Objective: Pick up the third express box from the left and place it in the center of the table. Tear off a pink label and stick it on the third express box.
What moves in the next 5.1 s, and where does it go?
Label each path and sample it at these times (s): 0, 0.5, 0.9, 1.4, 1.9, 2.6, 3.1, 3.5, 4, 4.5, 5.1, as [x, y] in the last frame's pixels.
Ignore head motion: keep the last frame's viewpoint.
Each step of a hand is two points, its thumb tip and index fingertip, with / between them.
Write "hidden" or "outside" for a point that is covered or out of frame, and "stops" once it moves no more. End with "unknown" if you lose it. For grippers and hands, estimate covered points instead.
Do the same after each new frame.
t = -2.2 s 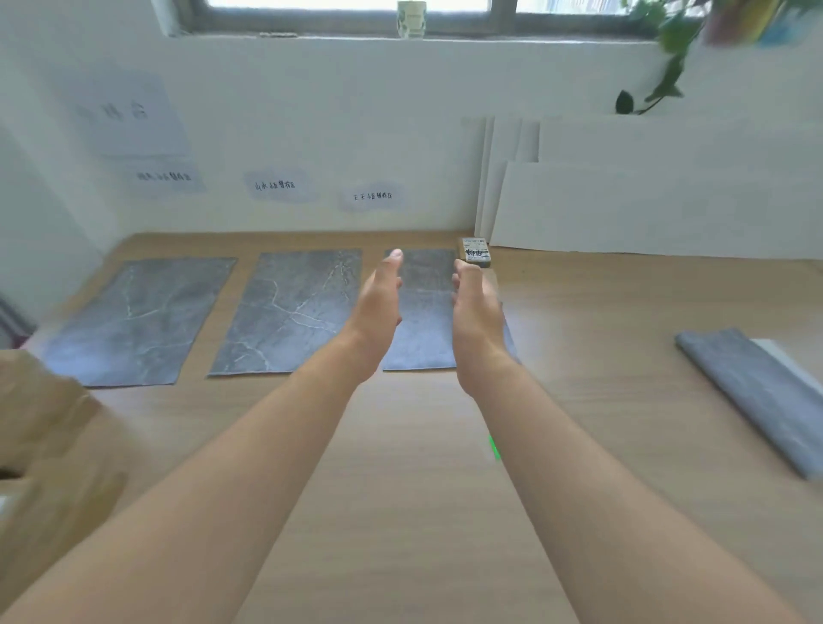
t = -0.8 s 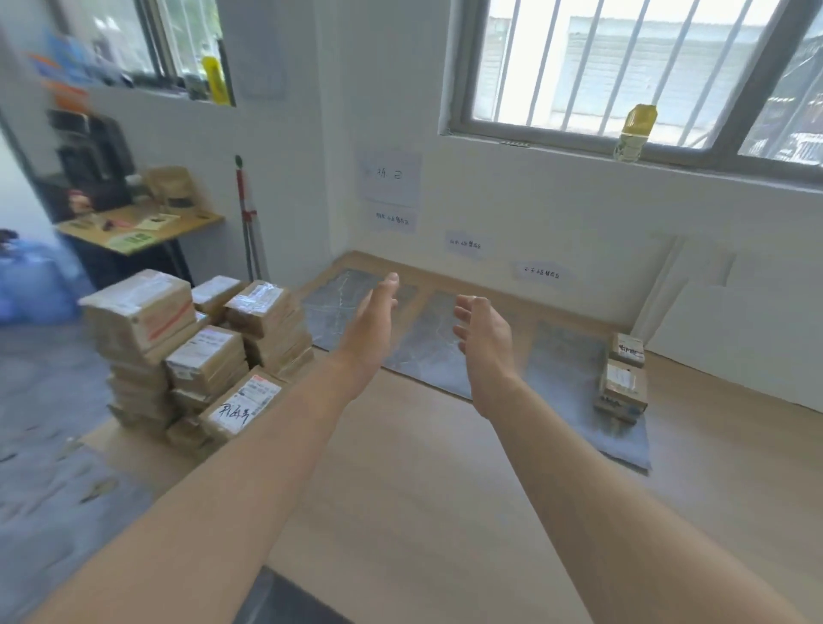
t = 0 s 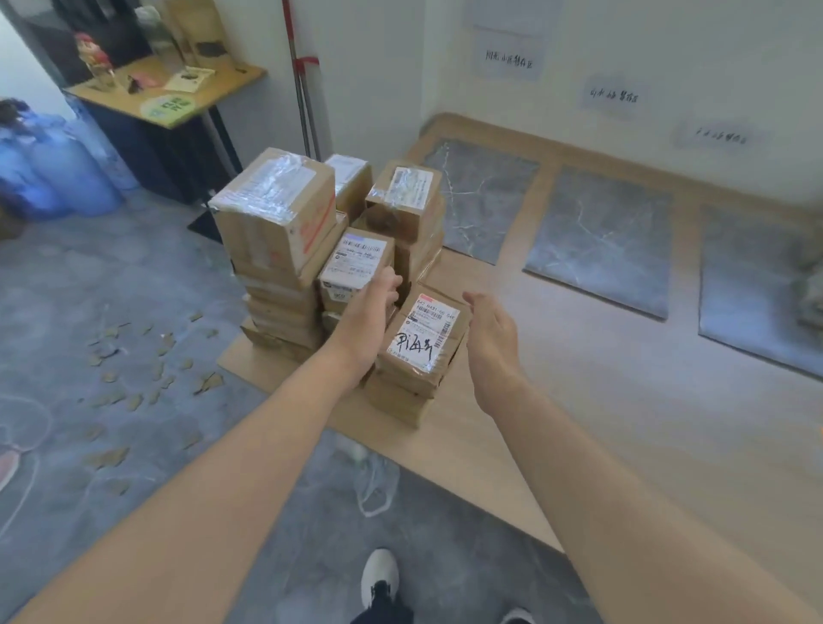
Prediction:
small cardboard box with handwritten shipping label: [423, 337] [427, 336] [468, 317] [642, 314] [736, 377] [692, 440] [703, 433] stops
left hand: [394, 266]/[406, 276] [388, 313]/[404, 316] [430, 296]/[459, 313] [649, 298]/[690, 323] [736, 364]/[760, 382] [678, 423]/[688, 428] [727, 405]/[720, 406] outside outside outside outside
right hand: [478, 300]/[458, 303] [453, 346]/[432, 348] [516, 323]/[489, 329] [777, 343]/[707, 335] outside/[802, 407] [771, 465]/[723, 453] outside/[786, 445] outside outside outside outside

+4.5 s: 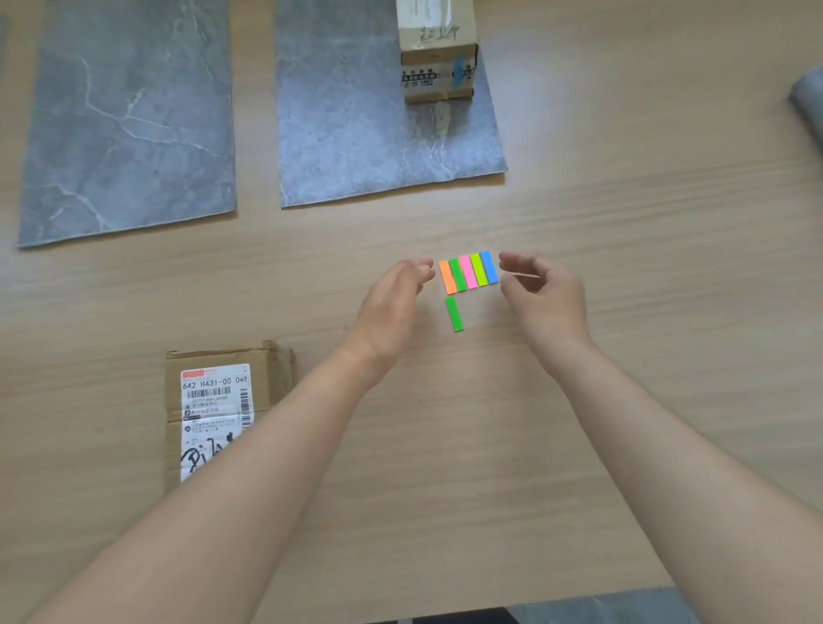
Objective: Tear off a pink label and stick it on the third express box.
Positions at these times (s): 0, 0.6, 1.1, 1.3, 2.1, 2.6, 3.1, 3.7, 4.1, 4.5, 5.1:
pink sticky label: [468, 272] [468, 272] [467, 266] [466, 268] [466, 267] [468, 270] [497, 226] [422, 289] [335, 425] [241, 554] [240, 525]
left hand: [429, 268]/[446, 266] [456, 296]/[454, 289] [450, 299]/[450, 290] [446, 304]/[449, 289] [447, 310]/[462, 281] [447, 314]/[459, 285] [452, 299]/[462, 276] [421, 301]/[416, 308] [326, 415]/[327, 421] [231, 552]/[231, 549] [238, 519]/[243, 525]
right hand: [509, 278]/[501, 258] [468, 288]/[471, 261] [468, 277]/[465, 273] [469, 280]/[467, 278] [473, 287]/[472, 272] [474, 277]/[468, 265] [501, 226]/[528, 221] [438, 304]/[450, 299] [355, 446]/[375, 431] [306, 534]/[288, 511] [274, 528]/[246, 501]

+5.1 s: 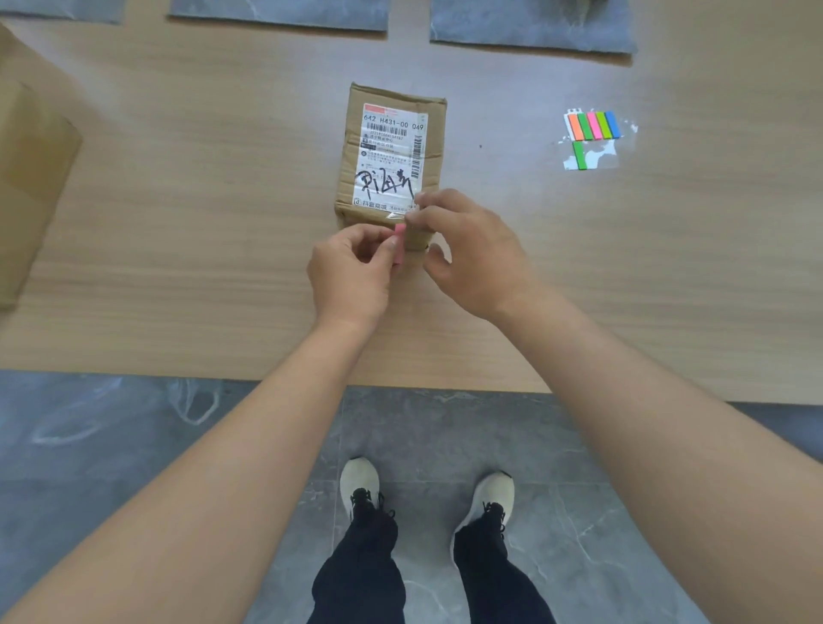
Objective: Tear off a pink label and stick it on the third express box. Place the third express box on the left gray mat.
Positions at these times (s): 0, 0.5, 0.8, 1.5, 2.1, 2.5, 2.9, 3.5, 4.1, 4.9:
small cardboard box with handwritten shipping label: [391, 161] [391, 161] [391, 161] [385, 159] outside outside outside outside outside outside
pink sticky label: [400, 242] [398, 247] [397, 246] [394, 229] outside outside outside outside outside outside
left hand: [400, 235]/[402, 242] [394, 236]/[398, 240] [392, 238]/[391, 241] [292, 165]/[338, 157] outside unknown
right hand: [433, 248]/[409, 221] [403, 229]/[421, 222] [411, 235]/[425, 222] [430, 174]/[401, 180] outside unknown

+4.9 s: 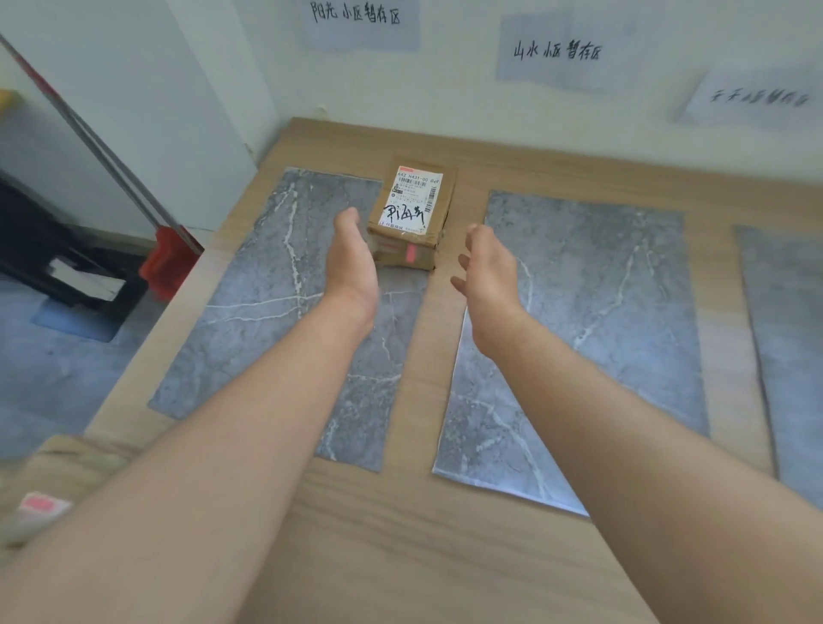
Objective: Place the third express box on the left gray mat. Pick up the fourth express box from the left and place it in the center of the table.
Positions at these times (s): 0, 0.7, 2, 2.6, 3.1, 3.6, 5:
left hand: [352, 211]/[365, 218] [179, 619]/[293, 456] outside outside outside outside outside
right hand: [470, 238]/[467, 254] outside/[472, 610] outside outside outside outside outside

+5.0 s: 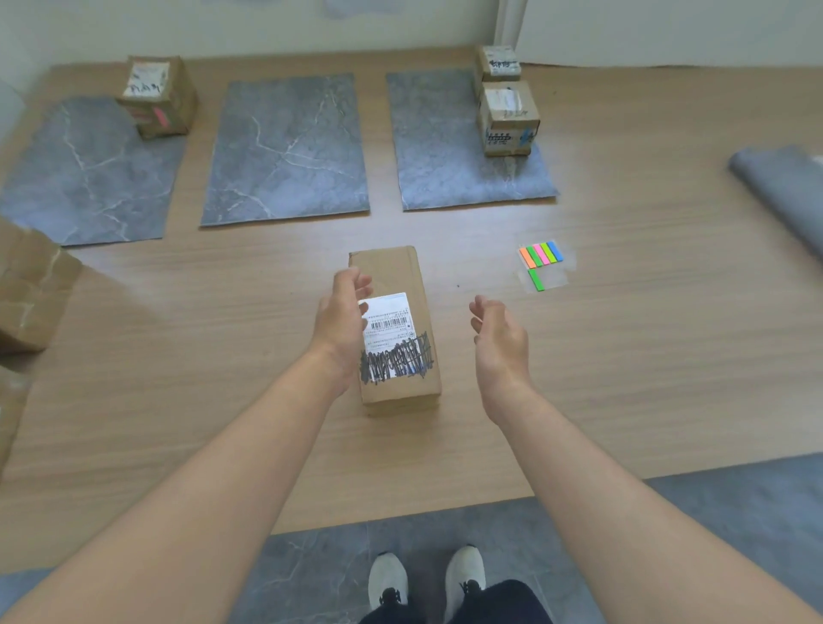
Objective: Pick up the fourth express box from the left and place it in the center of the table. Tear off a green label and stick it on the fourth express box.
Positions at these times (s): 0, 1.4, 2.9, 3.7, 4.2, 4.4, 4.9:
yellow-green sticky label: [548, 253] [548, 253] [548, 249] [556, 225] [498, 286] [456, 331] [425, 428]
left hand: [354, 270]/[380, 280] [557, 273]/[541, 266] [555, 283]/[547, 262] [547, 221]/[553, 233] [498, 290]/[497, 295] [454, 335]/[454, 339] [425, 424]/[426, 428]
right hand: [482, 304]/[465, 317] [552, 259]/[545, 245] [555, 249]/[548, 243] [565, 235]/[571, 219] [536, 292]/[532, 282] [507, 332]/[500, 317] [450, 408]/[414, 384]

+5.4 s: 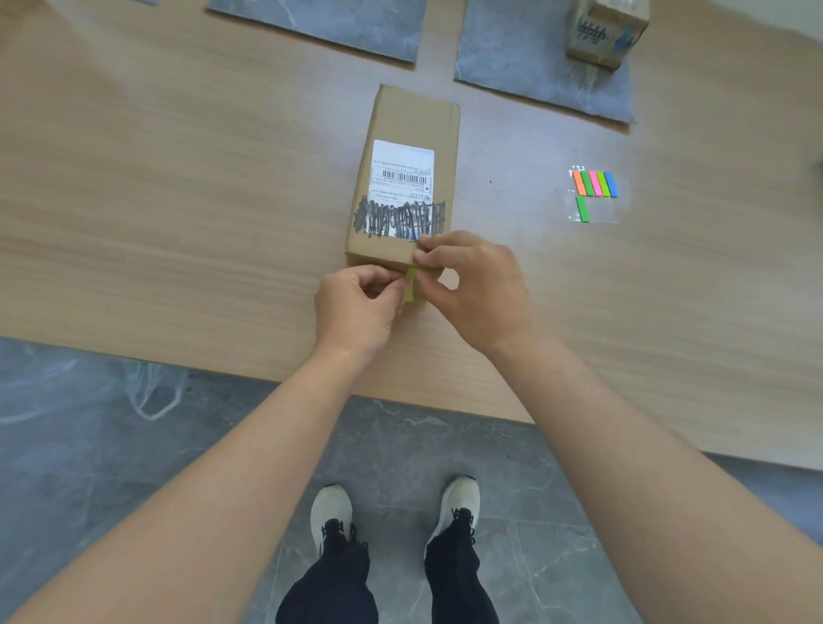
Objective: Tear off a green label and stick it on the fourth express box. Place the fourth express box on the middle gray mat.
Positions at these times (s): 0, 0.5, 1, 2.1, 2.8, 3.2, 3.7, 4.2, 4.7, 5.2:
long cardboard box with scribbled-out label: [404, 187] [404, 187] [405, 190] outside outside outside outside outside stops
yellow-green sticky label: [410, 284] [413, 273] [416, 271] outside outside outside outside outside stops
left hand: [410, 280]/[408, 288] [334, 267]/[347, 265] [325, 203]/[369, 202] unknown
right hand: [422, 273]/[417, 263] [428, 276]/[426, 269] [452, 230]/[428, 225] outside outside outside outside outside outside outside

